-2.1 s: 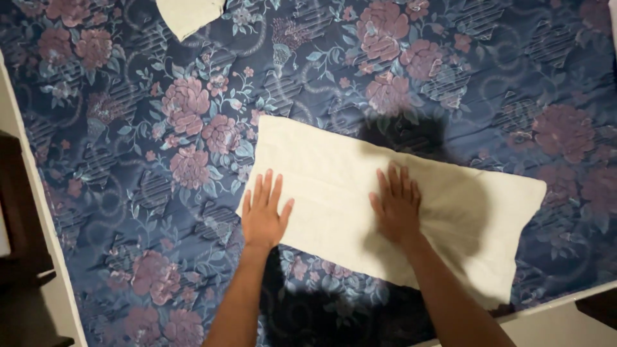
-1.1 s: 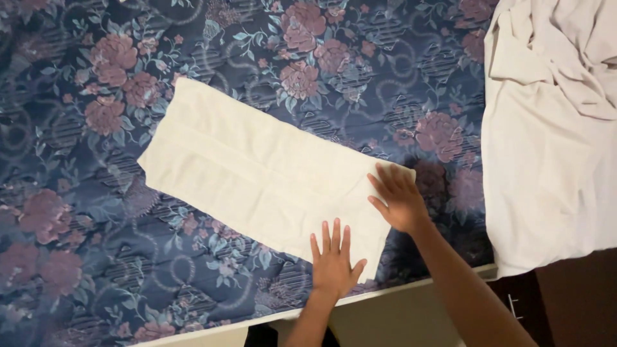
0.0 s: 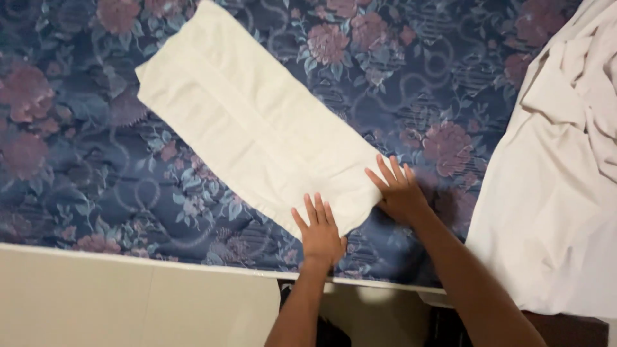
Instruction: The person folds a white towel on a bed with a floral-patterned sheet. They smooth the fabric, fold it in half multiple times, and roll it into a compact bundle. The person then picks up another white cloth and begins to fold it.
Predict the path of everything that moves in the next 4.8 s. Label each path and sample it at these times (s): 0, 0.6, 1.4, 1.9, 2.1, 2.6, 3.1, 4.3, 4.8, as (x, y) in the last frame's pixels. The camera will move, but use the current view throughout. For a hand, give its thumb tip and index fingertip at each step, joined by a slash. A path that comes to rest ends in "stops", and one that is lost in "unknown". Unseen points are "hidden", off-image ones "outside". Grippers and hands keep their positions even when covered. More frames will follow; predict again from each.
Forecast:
white folded towel: (262, 125) (257, 130) (269, 136) (268, 132) (276, 139) (286, 148) (276, 136) (242, 118) (239, 116)
left hand: (345, 242)/(324, 204) (333, 230)/(323, 203) (337, 227)/(328, 200) (334, 230)/(326, 200) (336, 240)/(333, 211) (341, 264)/(339, 231) (329, 247)/(321, 232) (234, 169)/(222, 160) (256, 211)/(241, 186)
right hand: (374, 200)/(366, 170) (376, 204)/(365, 172) (378, 201)/(371, 170) (381, 195)/(368, 167) (401, 192)/(381, 177) (416, 199)/(394, 189) (405, 177)/(389, 167) (306, 109)/(295, 96) (333, 136)/(314, 121)

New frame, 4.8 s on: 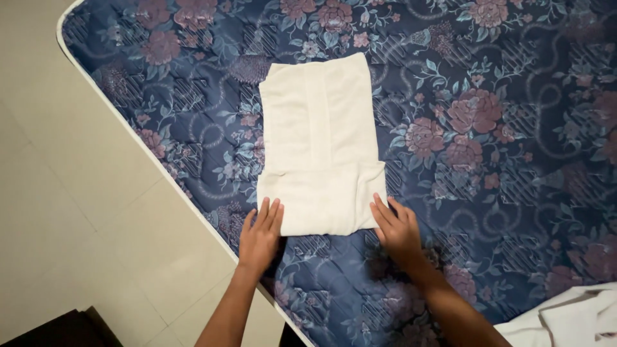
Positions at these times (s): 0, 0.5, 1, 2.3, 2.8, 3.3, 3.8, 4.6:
white folded towel: (321, 147) (323, 155) (319, 154) (329, 151) (334, 156) (334, 155) (331, 160) (316, 154)
left hand: (274, 230)/(279, 204) (285, 249)/(282, 212) (349, 213)/(346, 189) (351, 245)/(344, 225) (334, 239)/(337, 228) (316, 247)/(312, 215) (282, 245)/(293, 216) (307, 208)/(302, 182)
right hand: (377, 226)/(372, 204) (381, 240)/(379, 215) (372, 206)/(379, 194) (365, 236)/(367, 223) (383, 241)/(381, 232) (380, 248)/(381, 221) (383, 247)/(373, 213) (353, 203)/(354, 177)

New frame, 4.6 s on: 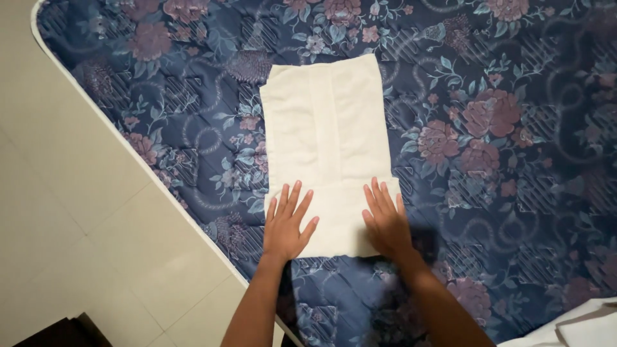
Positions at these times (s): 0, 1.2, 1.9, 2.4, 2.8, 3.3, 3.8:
white folded towel: (330, 159) (330, 159) (331, 175) (331, 187) (323, 169) (327, 155) (330, 154)
left hand: (316, 219)/(311, 190) (310, 223)/(305, 192) (294, 263)/(300, 230) (281, 282)/(284, 256) (270, 202)/(259, 186) (281, 172)/(260, 154) (306, 219)/(299, 179)
right hand: (366, 214)/(368, 186) (359, 212)/(367, 185) (393, 262)/(370, 229) (406, 266)/(388, 240) (385, 191)/(393, 178) (364, 195)/(365, 169) (364, 214)/(361, 175)

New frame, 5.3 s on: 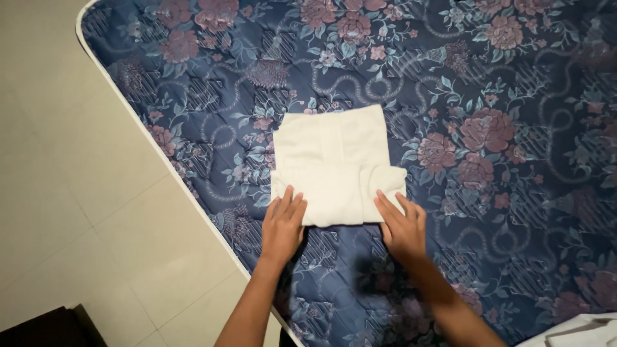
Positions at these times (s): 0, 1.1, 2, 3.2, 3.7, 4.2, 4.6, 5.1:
white folded towel: (335, 168) (327, 144) (327, 145) (327, 145) (327, 145) (327, 145) (328, 132) (319, 128)
left hand: (297, 220)/(303, 200) (303, 141)/(295, 122) (320, 143)/(316, 116) (319, 148)/(317, 123) (319, 146)/(315, 121) (319, 145)/(316, 119) (318, 132)/(314, 105) (310, 124)/(306, 97)
right hand: (384, 221)/(376, 199) (355, 150)/(361, 128) (332, 140)/(337, 117) (331, 143)/(336, 117) (331, 137)/(336, 112) (331, 135)/(336, 111) (326, 133)/(336, 108) (334, 156)/(323, 113)

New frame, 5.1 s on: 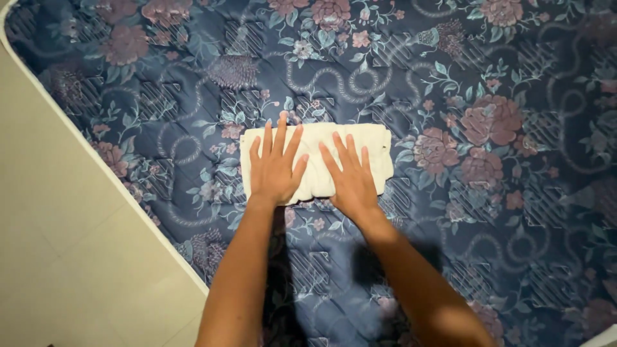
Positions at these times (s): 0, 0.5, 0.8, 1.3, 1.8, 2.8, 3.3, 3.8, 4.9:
white folded towel: (316, 162) (322, 181) (326, 239) (331, 261) (336, 293) (337, 303) (337, 303) outside outside
left hand: (305, 157)/(298, 125) (297, 200)/(311, 161) (305, 261)/(317, 223) (314, 280)/(319, 242) (312, 310)/(324, 277) (313, 315)/(333, 282) (311, 317)/(334, 283) outside outside
right hand: (335, 192)/(320, 145) (345, 203)/(326, 169) (356, 266)/(332, 230) (347, 289)/(334, 251) (362, 325)/(343, 288) (364, 335)/(352, 284) (373, 330)/(359, 288) outside outside

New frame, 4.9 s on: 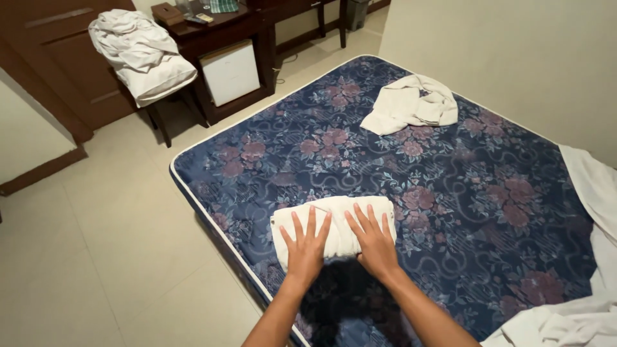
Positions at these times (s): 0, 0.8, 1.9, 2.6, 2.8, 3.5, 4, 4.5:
white folded towel: (333, 229) (309, 179) (371, 206) (387, 255) (373, 250) (310, 202) (275, 162) (274, 142)
left hand: (313, 244)/(329, 213) (289, 194)/(311, 164) (347, 209)/(377, 193) (363, 249)/(395, 244) (350, 246)/(380, 239) (292, 215)/(315, 191) (254, 175)/(275, 152) (254, 160)/(270, 131)
right hand: (363, 249)/(346, 212) (333, 201)/(322, 164) (382, 242)/(390, 196) (399, 306)/(411, 256) (385, 300)/(395, 251) (326, 240)/(324, 197) (289, 193)/(285, 153) (290, 167)/(285, 133)

